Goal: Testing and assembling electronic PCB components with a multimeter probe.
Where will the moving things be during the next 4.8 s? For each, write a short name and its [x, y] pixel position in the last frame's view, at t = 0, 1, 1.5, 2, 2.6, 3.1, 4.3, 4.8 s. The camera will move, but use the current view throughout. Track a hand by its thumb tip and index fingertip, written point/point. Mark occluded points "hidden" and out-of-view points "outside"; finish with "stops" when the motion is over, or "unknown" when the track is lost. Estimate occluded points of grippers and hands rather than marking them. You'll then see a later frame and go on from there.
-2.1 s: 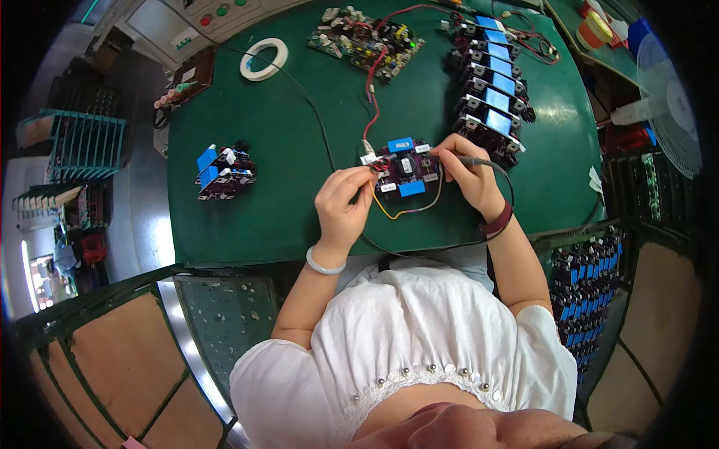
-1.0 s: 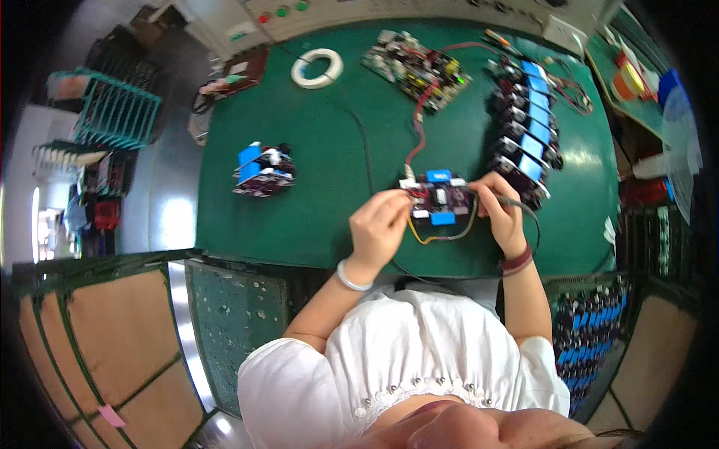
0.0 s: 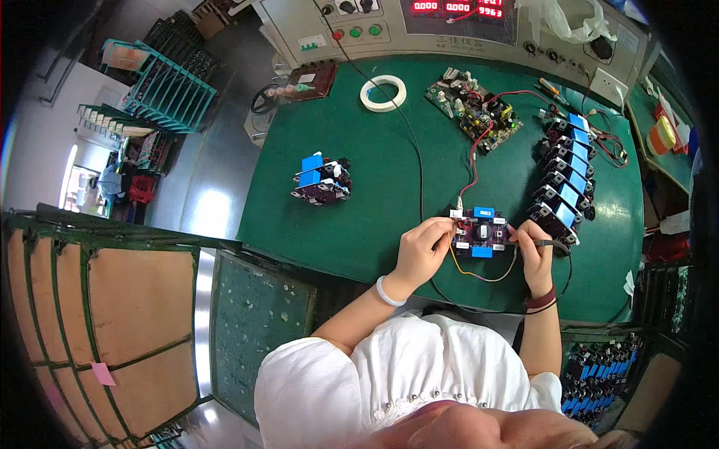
gray test probe with black cable and yellow lead: [540, 242] [498, 237] [495, 229] [498, 229] [507, 231] [507, 232] [518, 253] [455, 240]
left hand: [449, 234]/[450, 228] [449, 230]/[447, 226] [451, 228]/[448, 225] [453, 231]/[450, 226] [450, 232]/[449, 224] [452, 232]/[453, 225] [428, 278]/[435, 266] [461, 185]/[458, 175]
right hand: [520, 229]/[516, 244] [472, 228]/[484, 231] [470, 224]/[480, 226] [475, 222]/[483, 228] [481, 222]/[489, 234] [481, 226]/[488, 236] [498, 241]/[497, 247] [457, 227]/[462, 224]

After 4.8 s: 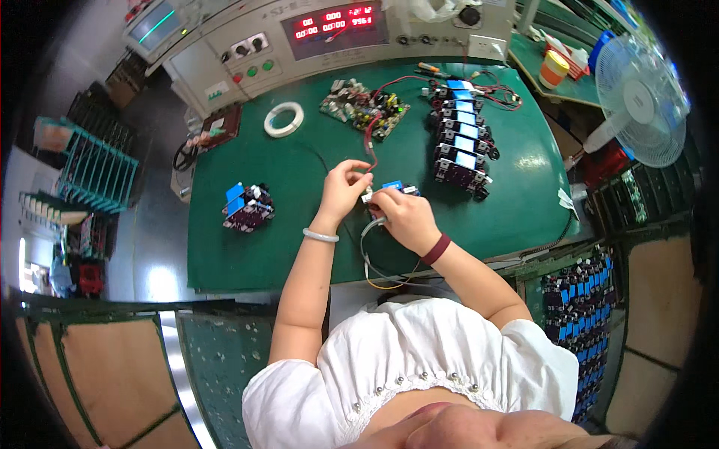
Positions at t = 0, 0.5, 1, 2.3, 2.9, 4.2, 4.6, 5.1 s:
purple circuit board with blue capacitors: [392, 199] [391, 206] [396, 208] [462, 177] [453, 178] stops
purple circuit board with blue capacitors: [247, 213] [247, 213] [247, 213] [247, 213] [249, 214] [387, 222] [390, 213] [385, 217]
gray test probe with black cable and yellow lead: [379, 222] [385, 239] [404, 238] [472, 207] [467, 224] [446, 259] [432, 236] [417, 215]
red power cable with white connector: [372, 154] [354, 147] [366, 160] [366, 160] [366, 160] [366, 160] [366, 160] [357, 149]
left hand: [371, 176]/[367, 169] [350, 167]/[350, 159] [378, 232]/[379, 223] [439, 193]/[436, 173] [262, 226]/[235, 213] [399, 250]/[393, 236] [386, 228]/[383, 214] [363, 185]/[368, 178]
right hand: [377, 211]/[379, 206] [383, 225]/[380, 203] [405, 231]/[405, 219] [474, 193]/[481, 186] [462, 200]/[477, 187] [431, 244]/[436, 241] [431, 223]/[426, 212] [411, 217]/[401, 199]

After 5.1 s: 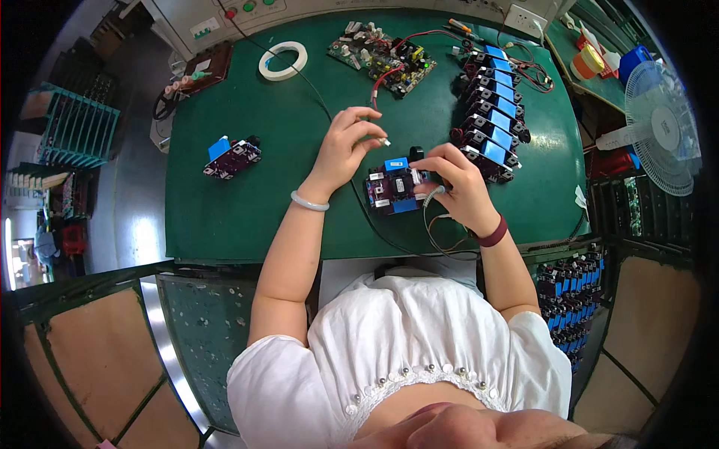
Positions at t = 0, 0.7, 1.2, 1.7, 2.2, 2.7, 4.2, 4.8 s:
gray test probe with black cable and yellow lead: [436, 191] [423, 185] [431, 186] [423, 183] [444, 183] [564, 269] [469, 210] [458, 191]
red power cable with white connector: [374, 104] [386, 113] [389, 115] [387, 117] [393, 118] stops
left hand: [374, 146]/[382, 139] [385, 153]/[394, 146] [394, 157]/[397, 151] [389, 161]/[400, 153] [390, 160]/[397, 149] [422, 255]/[435, 245] [376, 196]/[379, 190] [373, 192]/[372, 187]
right hand: [428, 191]/[420, 171] [404, 180]/[414, 163] [408, 177]/[413, 163] [416, 177]/[415, 166] [425, 178]/[427, 161] [571, 242]/[539, 230] [458, 187]/[431, 199] [427, 181]/[431, 182]

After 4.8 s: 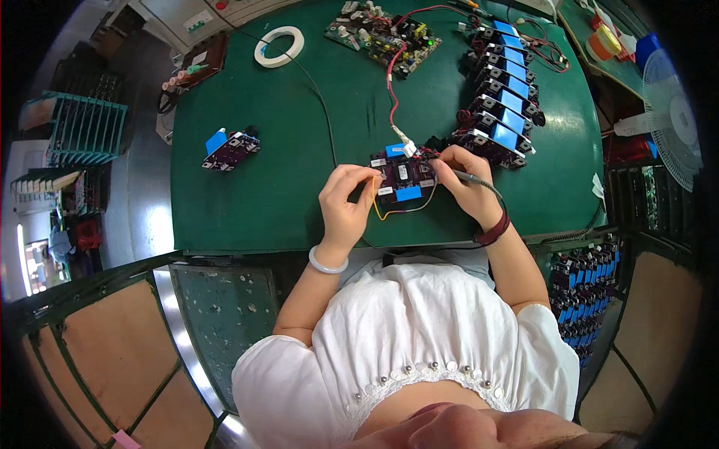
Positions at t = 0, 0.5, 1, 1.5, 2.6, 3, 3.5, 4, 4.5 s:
gray test probe with black cable and yellow lead: [466, 176] [468, 178] [479, 179] [477, 180] [433, 189] [423, 185] [419, 183] [424, 181] [432, 182]
right hand: [434, 165]/[438, 167] [440, 163]/[448, 171] [448, 159]/[451, 172] [453, 159]/[449, 180] [411, 180]/[419, 179] [399, 180]/[403, 173] [395, 180]/[397, 173] [400, 180]/[402, 175] [403, 180]/[411, 181]

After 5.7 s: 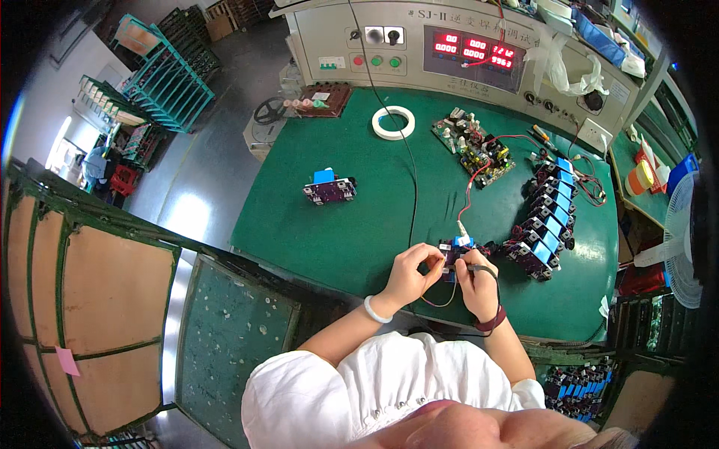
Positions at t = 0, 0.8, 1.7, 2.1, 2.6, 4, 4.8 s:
purple circuit board with blue capacitors: [460, 258] [460, 258] [457, 260] [460, 258] [456, 261] [518, 266] [523, 283]
gray test probe with black cable and yellow lead: [477, 268] [478, 268] [468, 273] [467, 270] [464, 280] [518, 289] [523, 302]
red power cable with white connector: [469, 202] [469, 202] [470, 200] [469, 199] [446, 186] [466, 205] [466, 205]
left hand: [443, 264]/[439, 258] [443, 264]/[440, 258] [457, 222]/[456, 222] [465, 213]/[465, 220] [430, 200]/[424, 193] [485, 269]/[488, 254] [407, 256]/[411, 251]
right hand: [458, 262]/[463, 268] [459, 261]/[463, 267] [469, 262]/[476, 243] [472, 254]/[477, 247] [472, 272]/[474, 256] [520, 286]/[539, 279] [525, 297]/[544, 295]

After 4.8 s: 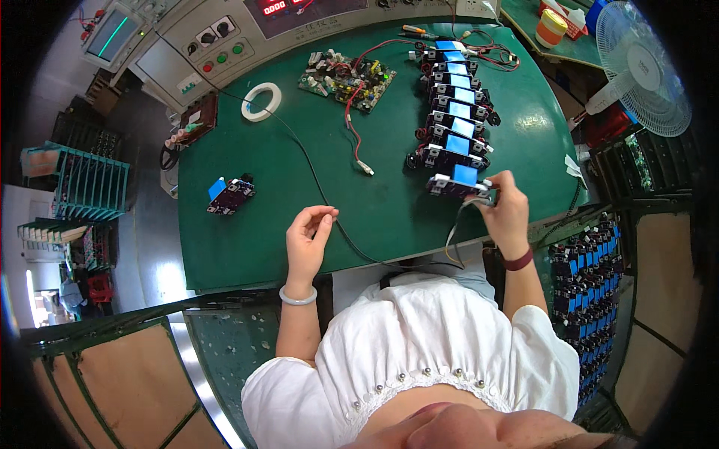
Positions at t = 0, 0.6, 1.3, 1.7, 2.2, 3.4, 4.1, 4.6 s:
purple circuit board with blue capacitors: [461, 183] [454, 164] [446, 167] stops
purple circuit board with blue capacitors: [230, 194] [230, 194] [254, 214] [258, 215] [381, 214] [377, 216] stops
gray test probe with black cable and yellow lead: [474, 201] [467, 182] [461, 236] [444, 245] [447, 247] [393, 214] [373, 207] [370, 206]
left hand: [328, 216]/[331, 209] [290, 222]/[290, 213] [259, 233]/[247, 220] [262, 235]/[255, 226] [385, 238]/[382, 229] [364, 166]/[369, 160] [349, 174]/[361, 167] [347, 175]/[361, 168]
right hand: [474, 195]/[493, 184] [471, 180]/[489, 168] [452, 211]/[472, 192] [431, 224]/[441, 210] [436, 224]/[444, 215] [386, 210]/[374, 202] [373, 193]/[374, 183] [370, 194]/[372, 183]

